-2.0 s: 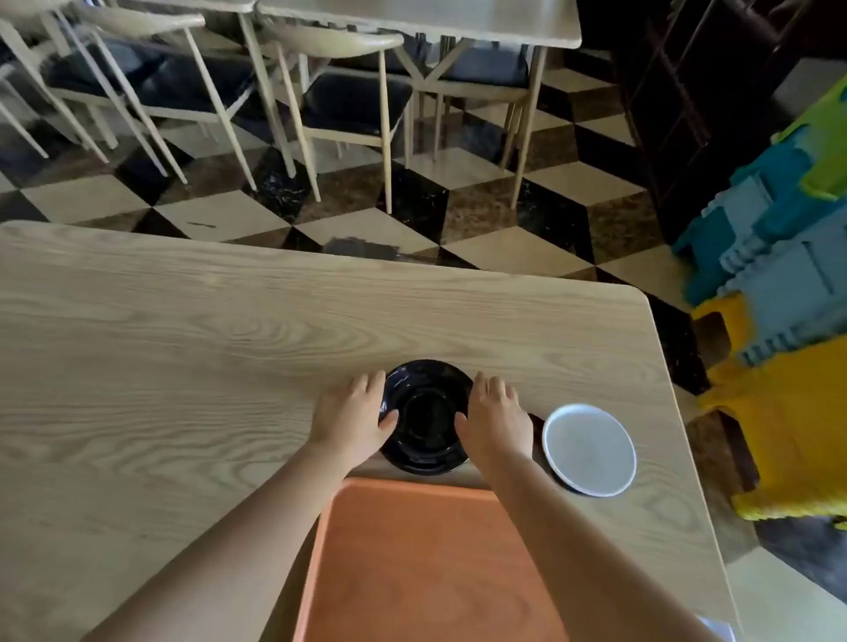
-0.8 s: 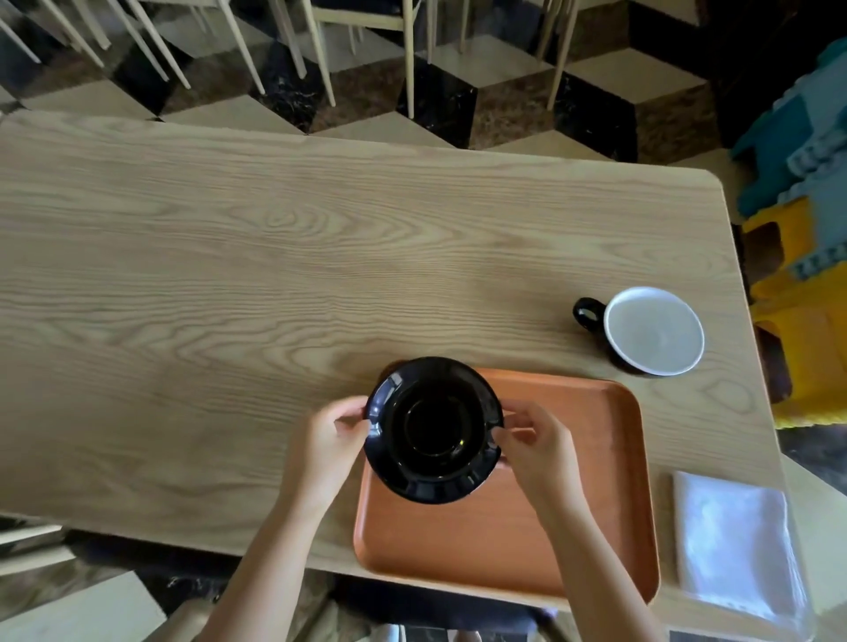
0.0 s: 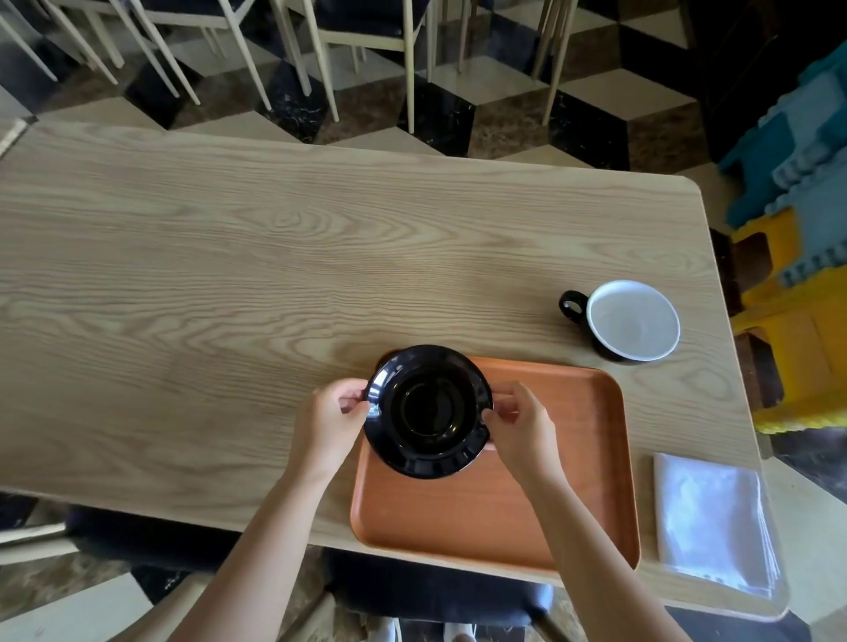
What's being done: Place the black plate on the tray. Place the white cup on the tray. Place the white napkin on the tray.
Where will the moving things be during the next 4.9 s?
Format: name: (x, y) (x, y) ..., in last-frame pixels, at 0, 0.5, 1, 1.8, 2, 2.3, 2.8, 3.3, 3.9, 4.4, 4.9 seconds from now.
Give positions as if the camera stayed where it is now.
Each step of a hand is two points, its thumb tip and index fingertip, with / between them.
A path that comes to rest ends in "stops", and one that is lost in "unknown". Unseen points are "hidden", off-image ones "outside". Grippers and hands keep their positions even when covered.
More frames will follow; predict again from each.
white cup with black outside and handle: (633, 320) (633, 320) (633, 320) (604, 375) (590, 394) stops
folded white napkin: (713, 522) (713, 522) (713, 522) (713, 522) (713, 522) (713, 522) (713, 522) (713, 522) (713, 528) (652, 522) (573, 503)
left hand: (364, 403)/(371, 383) (488, 384)/(483, 373) (598, 343)/(600, 305) (580, 417)/(556, 392) (565, 436)/(544, 410) (563, 430)/(543, 405) (563, 438)/(547, 393) (659, 584)/(657, 536) (688, 521)/(702, 521) (617, 509)/(621, 477) (544, 533)/(549, 463)
right hand: (488, 411)/(482, 397) (539, 403)/(541, 382) (636, 382)/(644, 359) (633, 417)/(633, 406) (624, 431)/(623, 425) (623, 427)/(621, 419) (624, 448)/(618, 414) (711, 560)/(743, 503) (726, 547)/(744, 507) (686, 518)/(695, 477) (617, 534)/(610, 480)

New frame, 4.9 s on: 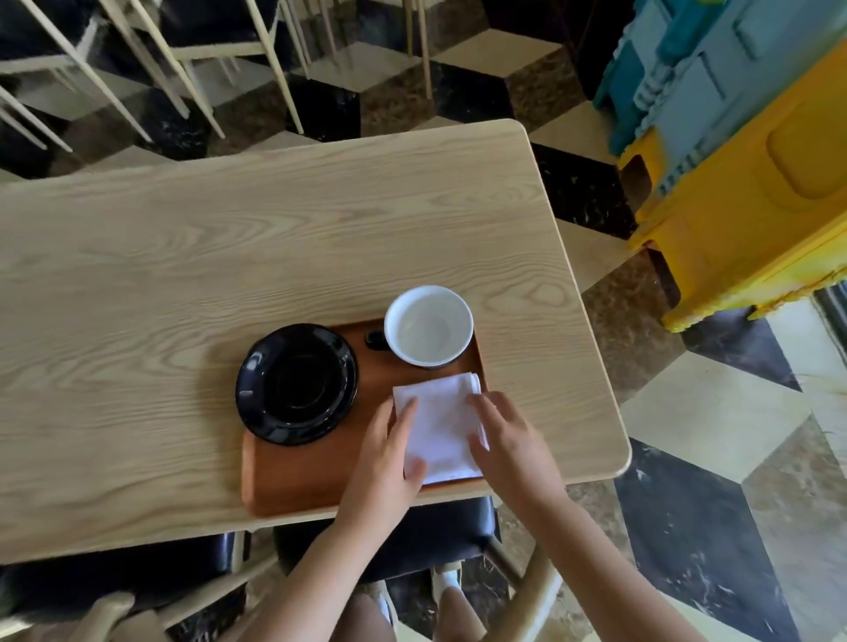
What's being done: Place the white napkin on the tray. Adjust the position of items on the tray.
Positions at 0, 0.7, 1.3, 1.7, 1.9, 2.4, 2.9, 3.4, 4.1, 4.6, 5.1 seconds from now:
black plate: (296, 384) (296, 384) (304, 382) (298, 407) (298, 413) stops
white cup with black outside and handle: (427, 326) (427, 326) (427, 326) (427, 326) (427, 326) (427, 326) (431, 327) (425, 331) (403, 341) stops
folded white napkin: (441, 428) (440, 425) (443, 428) (443, 428) (443, 428) (443, 428) (443, 428) (443, 428) (443, 428) (441, 426) (412, 437)
left hand: (422, 461)/(414, 399) (424, 470)/(428, 422) (276, 471)/(278, 435) (266, 505)/(272, 459) (264, 512)/(270, 465) (271, 477)/(272, 446) (393, 331)/(383, 316) (387, 331)/(385, 311) (362, 347)/(358, 324) (428, 460)/(444, 432) (383, 482)/(411, 446)
right hand: (480, 443)/(467, 399) (449, 443)/(453, 424) (347, 454)/(344, 416) (329, 466)/(338, 436) (332, 475)/(339, 442) (329, 459)/(334, 433) (460, 320)/(464, 288) (465, 323)/(457, 304) (441, 332)/(428, 309) (463, 449)/(457, 400) (429, 463)/(432, 422)

